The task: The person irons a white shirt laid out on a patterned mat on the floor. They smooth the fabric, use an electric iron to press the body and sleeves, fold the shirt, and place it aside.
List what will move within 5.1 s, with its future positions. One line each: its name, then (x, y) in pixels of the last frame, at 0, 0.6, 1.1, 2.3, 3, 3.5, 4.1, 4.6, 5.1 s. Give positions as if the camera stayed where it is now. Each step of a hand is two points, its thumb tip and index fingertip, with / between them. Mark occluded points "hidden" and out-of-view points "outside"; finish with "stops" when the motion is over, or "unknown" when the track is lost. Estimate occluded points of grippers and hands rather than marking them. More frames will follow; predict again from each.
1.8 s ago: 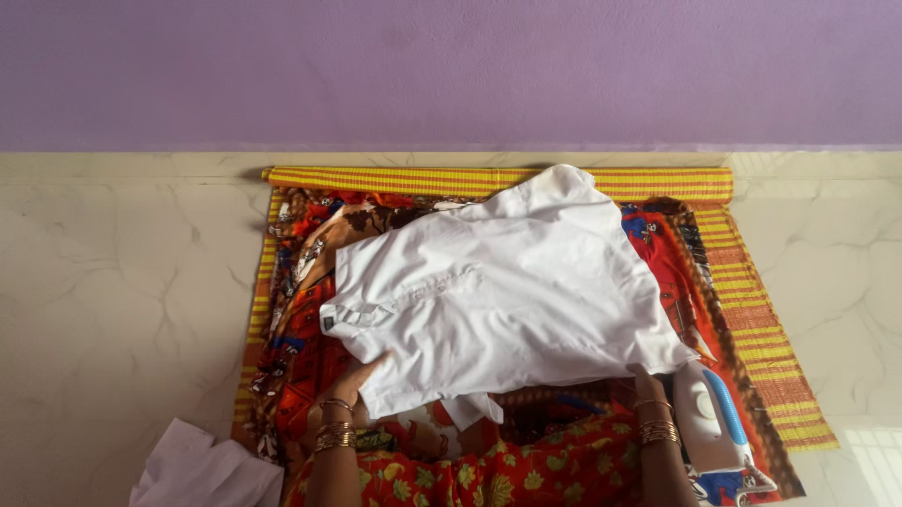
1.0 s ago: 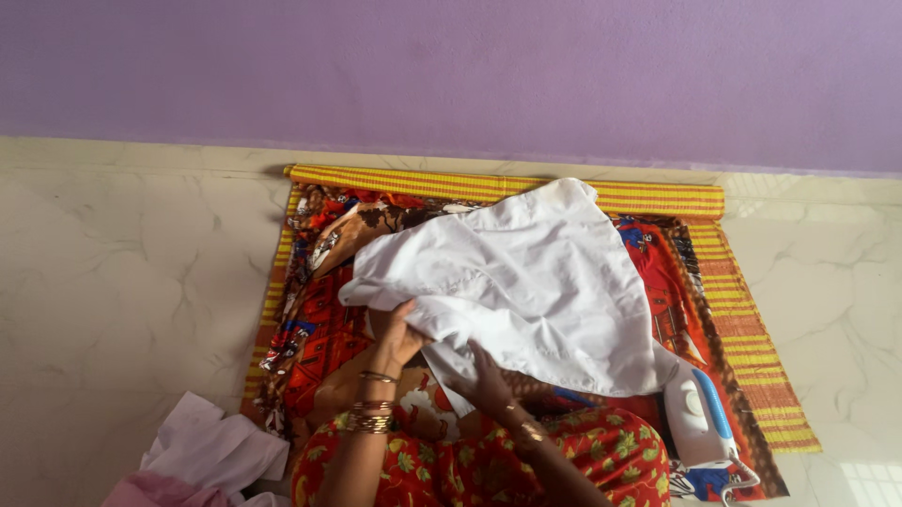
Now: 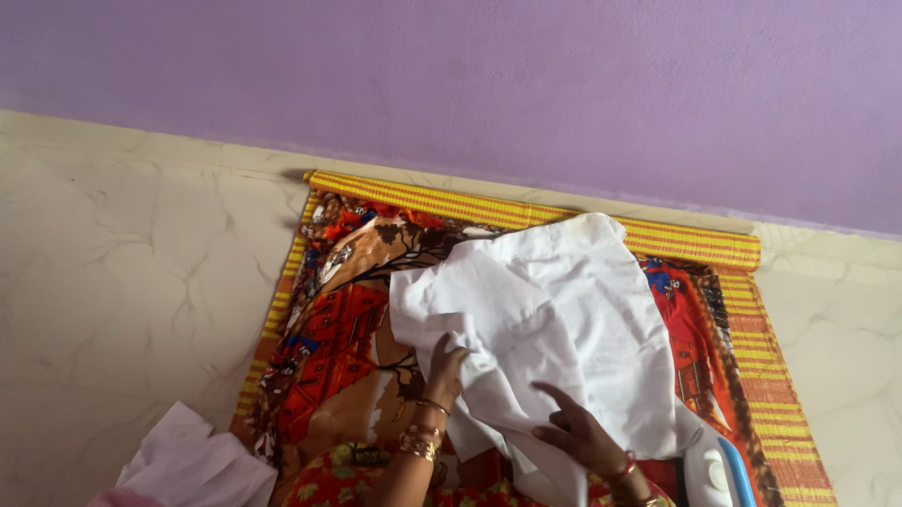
white collared shirt: (550, 338) (582, 336) (559, 320) (513, 337) (524, 341) (531, 339) (513, 337) stops
left hand: (488, 349)/(490, 332) (456, 329)/(452, 303) (465, 188)/(469, 164) (357, 350)/(339, 360) (437, 416)/(417, 381) (415, 427)/(421, 422) (411, 478)/(412, 469) (444, 506)/(437, 506) outside
right hand: (536, 433)/(537, 387) (567, 418)/(563, 402) (459, 394)/(448, 383) (500, 396)/(490, 385) (669, 447)/(666, 442) (672, 407)/(665, 405) (726, 361)/(719, 357) (730, 410)/(741, 418) (720, 376)/(720, 375)

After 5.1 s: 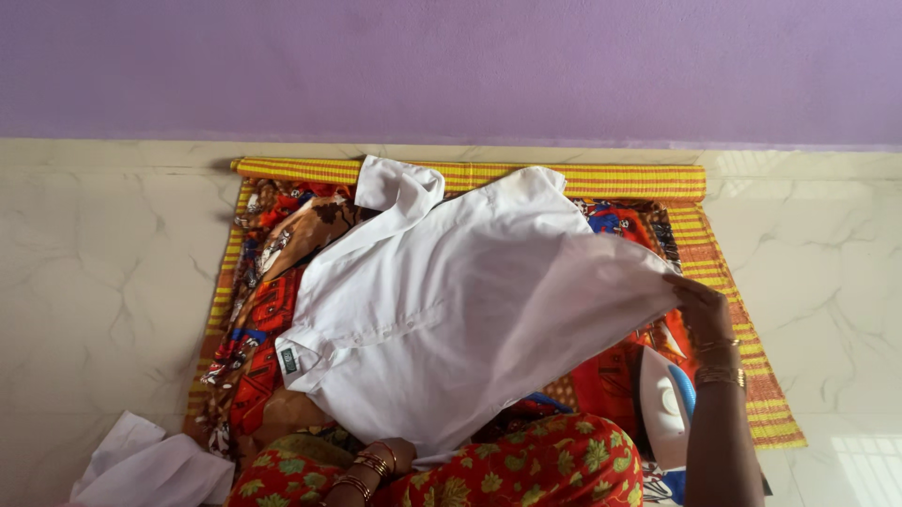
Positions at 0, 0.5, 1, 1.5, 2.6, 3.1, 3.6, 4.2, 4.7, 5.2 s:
white collared shirt: (462, 303) (474, 310) (470, 312) (449, 317) (435, 305) (440, 307) stops
white and blue electric iron: (667, 404) (667, 404) (674, 420) (670, 412) (381, 374) (373, 370) (379, 376) (388, 371) (404, 365) (412, 382)
left hand: (407, 472)/(402, 474) (407, 468)/(402, 471) (409, 464)/(407, 459) (410, 455)/(408, 452) (290, 364)/(275, 354) (282, 363)/(279, 353) (318, 344)/(322, 331) (321, 354)/(332, 333) (345, 345)/(336, 323) (358, 365)/(341, 342)
right hand: (667, 307)/(668, 306) (677, 346)/(679, 352) (674, 412)/(703, 382) (668, 407)/(677, 366) (385, 370)/(365, 344) (367, 370)/(359, 340) (370, 375)/(362, 345) (382, 374)/(375, 342) (402, 368)/(400, 337) (411, 385)/(407, 352)

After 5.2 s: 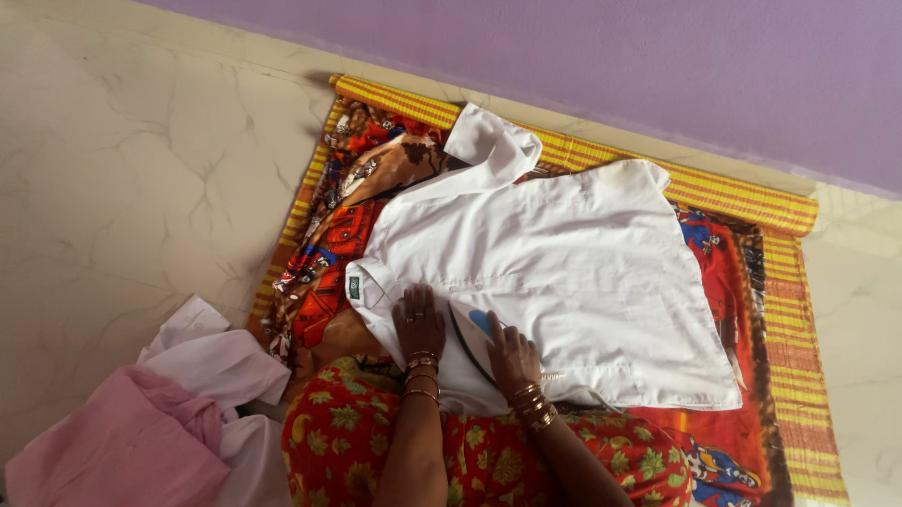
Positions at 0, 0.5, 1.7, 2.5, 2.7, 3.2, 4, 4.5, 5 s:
white and blue electric iron: (488, 339) (514, 341) (566, 327) (606, 329) (616, 338) (642, 337) (675, 352) (698, 339) (716, 356)
left hand: (438, 311)/(428, 286) (442, 313)/(430, 288) (444, 314)/(434, 287) (445, 314)/(435, 287) (446, 314)/(436, 287) (449, 314)/(439, 287) (453, 314)/(442, 288) stops
right hand: (488, 342)/(493, 310) (516, 342)/(524, 310) (571, 326)/(583, 296) (611, 328)/(628, 300) (621, 338)/(636, 309) (646, 335)/(666, 310) (680, 351)/(703, 326) (701, 336)/(728, 316) (723, 349)/(750, 331)

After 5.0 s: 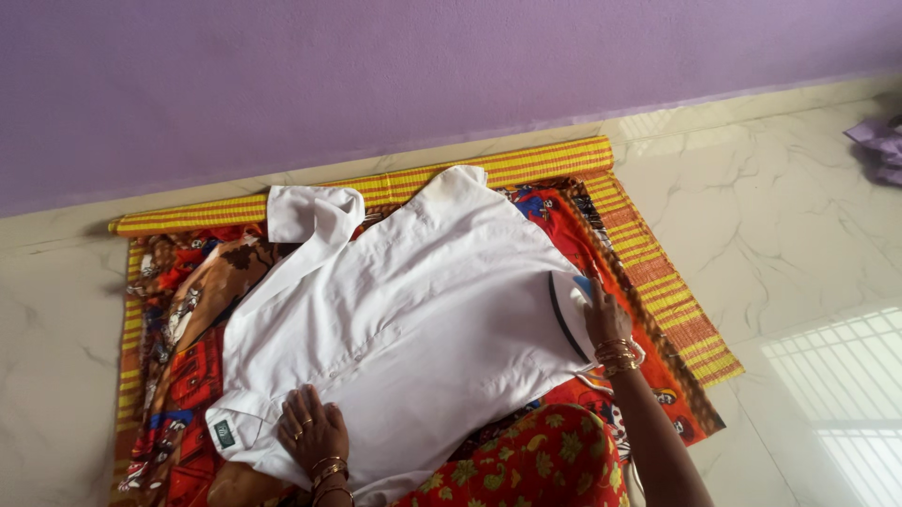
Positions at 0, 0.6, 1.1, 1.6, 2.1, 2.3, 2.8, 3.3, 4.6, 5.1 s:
white and blue electric iron: (581, 313) (576, 283) (605, 329) (605, 325) (624, 350) (618, 352) (432, 339) (380, 337) (427, 316) (422, 311)
left hand: (331, 403)/(307, 381) (331, 407)/(308, 387) (328, 409)/(305, 387) (325, 409)/(302, 388) (326, 409)/(301, 387) (324, 410)/(300, 389) (313, 416)/(288, 396) (310, 417)/(285, 396) (349, 312)/(345, 304) (352, 243)/(345, 238)
right hand: (583, 304)/(595, 277) (579, 277)/(591, 249) (609, 324)/(619, 296) (612, 320)/(624, 293) (630, 346)/(644, 319) (618, 342)/(632, 313) (441, 331)/(433, 301) (382, 328)/(375, 299) (433, 317)/(431, 281) (430, 319)/(432, 280)

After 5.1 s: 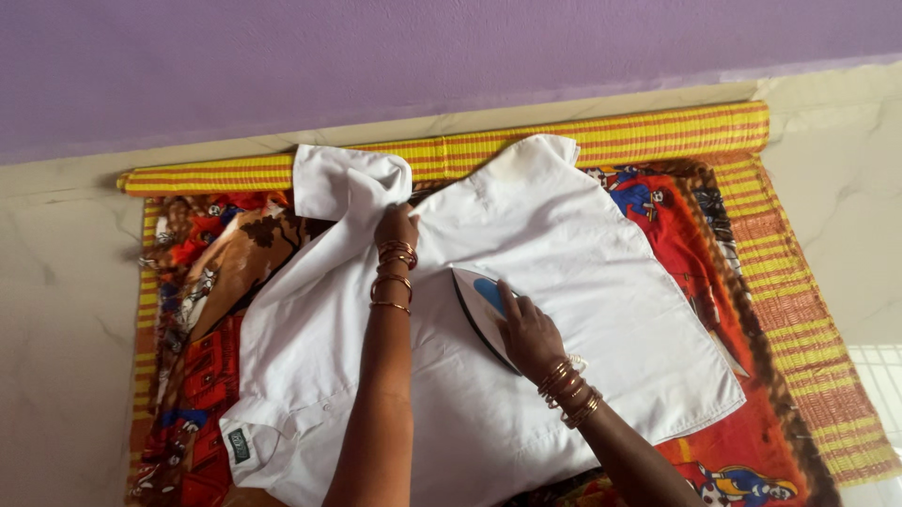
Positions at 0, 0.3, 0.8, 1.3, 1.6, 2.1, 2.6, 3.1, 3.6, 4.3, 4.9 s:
white and blue electric iron: (490, 314) (484, 280) (510, 284) (516, 271) (514, 246) (547, 265) (563, 238) (584, 262) (601, 250) (621, 278) (665, 331)
left hand: (417, 215)/(410, 208) (409, 208)/(403, 201) (452, 232)/(449, 216) (481, 162)/(474, 153) (472, 156)/(471, 148) (402, 355)/(380, 324) (385, 374)/(361, 347) (382, 371)/(359, 345) (384, 371)/(361, 345) (383, 369)/(361, 343) (400, 395)/(366, 366)
right hand: (498, 323)/(506, 279) (487, 286)/(496, 244) (510, 286)/(523, 249) (513, 279)/(528, 237) (510, 250)/(527, 213) (543, 266)/(562, 231) (561, 234)/(584, 206) (585, 258)/(610, 230) (603, 246)/(632, 219) (623, 274)/(651, 247) (671, 328)/(705, 302)

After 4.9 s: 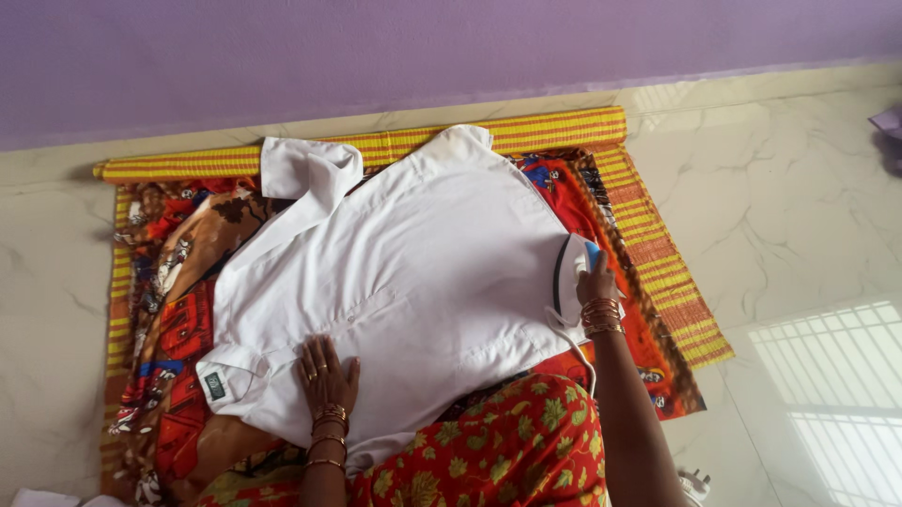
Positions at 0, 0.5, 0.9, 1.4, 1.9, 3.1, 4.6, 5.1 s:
white and blue electric iron: (579, 277) (604, 301) (596, 313) (583, 310) (573, 327) (469, 359) (298, 396) (285, 396)
left hand: (356, 357)/(322, 332) (364, 372)/(328, 349) (399, 404)/(376, 377) (372, 418)/(373, 408) (380, 433)/(381, 433) (384, 454)/(380, 450) (244, 404)/(219, 392) (231, 404)/(225, 412)
right hand: (583, 273)/(606, 250) (605, 297)/(624, 270) (606, 305)/(598, 281) (576, 302)/(577, 284) (579, 314)/(562, 301) (466, 355)/(449, 344) (301, 395)/(283, 372) (286, 398)/(270, 376)

